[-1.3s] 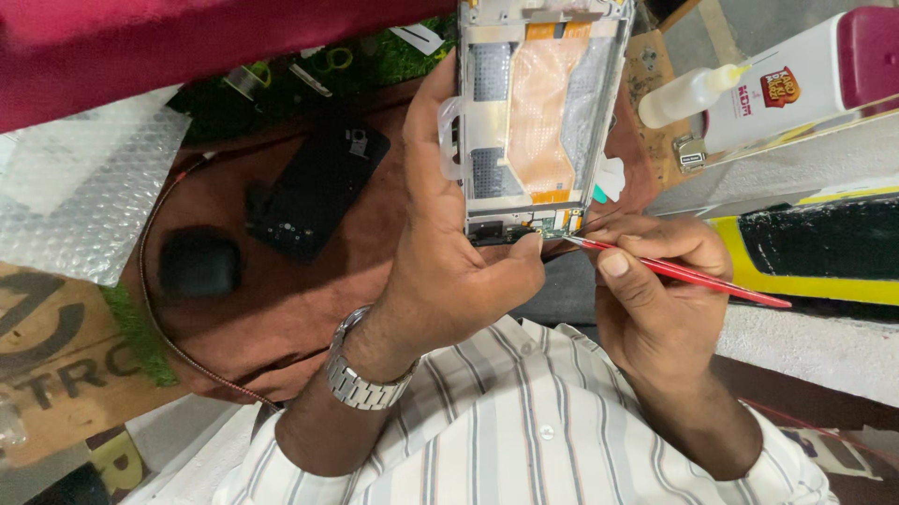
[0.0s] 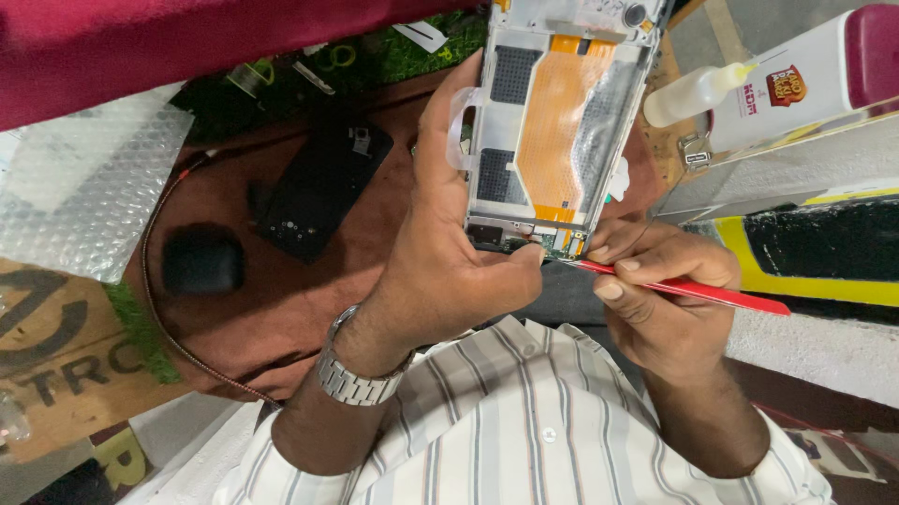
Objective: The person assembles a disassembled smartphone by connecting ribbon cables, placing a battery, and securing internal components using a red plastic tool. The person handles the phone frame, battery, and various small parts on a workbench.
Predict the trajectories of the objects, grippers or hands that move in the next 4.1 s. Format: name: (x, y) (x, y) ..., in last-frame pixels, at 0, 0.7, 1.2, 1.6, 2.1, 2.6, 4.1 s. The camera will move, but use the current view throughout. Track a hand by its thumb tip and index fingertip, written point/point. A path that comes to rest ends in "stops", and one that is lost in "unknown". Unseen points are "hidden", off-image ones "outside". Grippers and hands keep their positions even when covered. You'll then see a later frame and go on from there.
open smartphone frame with orange ribbon cable: (553, 123) (553, 126) (557, 122) (463, 73) (444, 73) (467, 75) (527, 116)
red tweezers: (674, 286) (674, 285) (681, 283) (623, 214) (552, 212) (542, 205) (621, 329)
left hand: (528, 249)/(474, 71) (524, 251)/(471, 75) (521, 251)/(474, 77) (470, 180)/(397, 41) (466, 174)/(382, 28) (478, 187)/(407, 50) (525, 230)/(488, 93)
right hand: (602, 290)/(629, 281) (598, 290)/(624, 280) (600, 284)/(626, 277) (580, 212)/(592, 203) (504, 213)/(516, 202) (491, 205)/(495, 189) (563, 268)/(583, 281)

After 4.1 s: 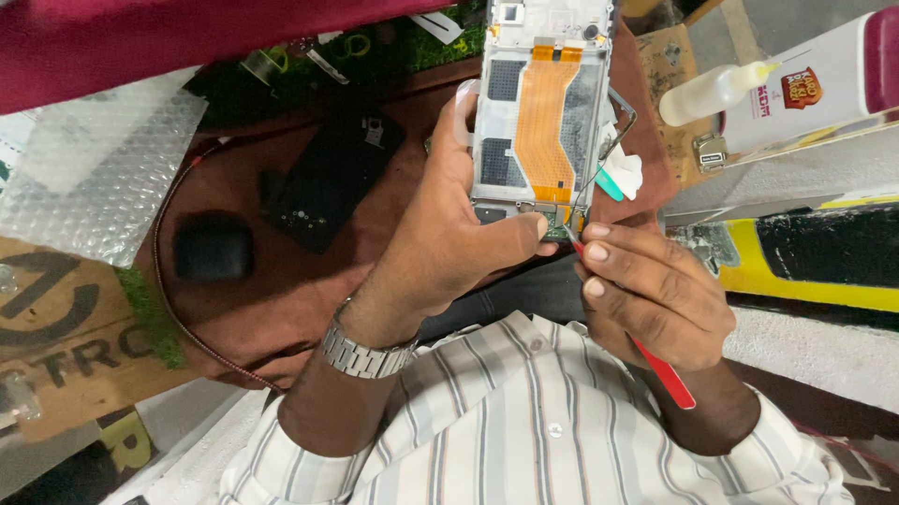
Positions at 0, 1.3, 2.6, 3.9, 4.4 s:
open smartphone frame with orange ribbon cable: (544, 109) (536, 94) (540, 92) (479, 70) (444, 70)
red tweezers: (632, 325) (677, 289) (676, 289) (682, 251) (626, 241)
left hand: (539, 224)/(505, 85) (540, 213)/(500, 80) (551, 215)/(485, 79) (509, 188)/(432, 59) (485, 169)/(385, 64)
right hand: (575, 264)/(594, 277) (605, 257)/(646, 257) (607, 251)/(642, 257) (619, 222)/(650, 219) (587, 217)/(605, 211)

